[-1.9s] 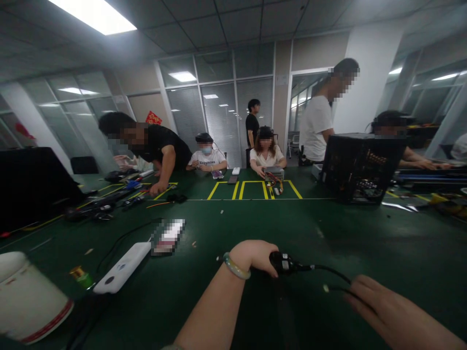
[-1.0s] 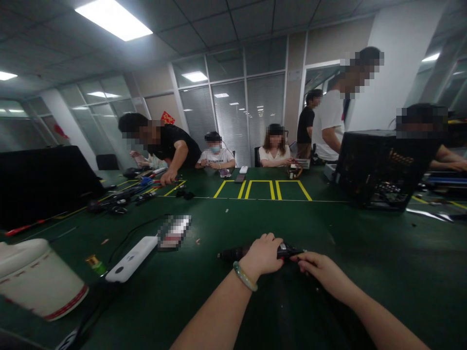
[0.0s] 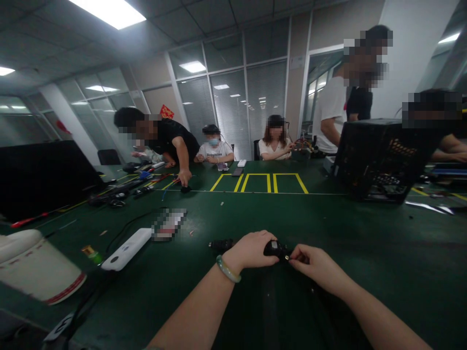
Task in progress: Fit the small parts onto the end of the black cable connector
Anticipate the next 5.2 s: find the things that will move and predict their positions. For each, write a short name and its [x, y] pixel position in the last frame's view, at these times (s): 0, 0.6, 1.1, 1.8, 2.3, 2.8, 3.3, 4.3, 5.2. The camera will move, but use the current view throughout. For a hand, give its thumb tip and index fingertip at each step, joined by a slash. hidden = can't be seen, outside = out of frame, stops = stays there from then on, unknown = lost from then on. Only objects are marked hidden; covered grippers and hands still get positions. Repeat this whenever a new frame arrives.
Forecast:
black cable with metal tip: [301, 265] [307, 256] [302, 272] [299, 265] [298, 267] [298, 267] [296, 268] [297, 267] [295, 264]
left hand: [279, 261]/[277, 244] [271, 254]/[273, 239] [274, 263]/[273, 248] [280, 256]/[280, 251] [278, 256]/[281, 251] [282, 258]/[283, 255] [282, 257]/[283, 257] [285, 258]/[283, 254] [284, 257]/[284, 253]
right hand: [292, 262]/[292, 265] [297, 250]/[297, 254] [294, 267]/[291, 266] [289, 256]/[289, 259] [288, 257]/[288, 260] [288, 257]/[287, 260] [288, 261]/[287, 262] [289, 255]/[287, 260] [288, 254]/[287, 260]

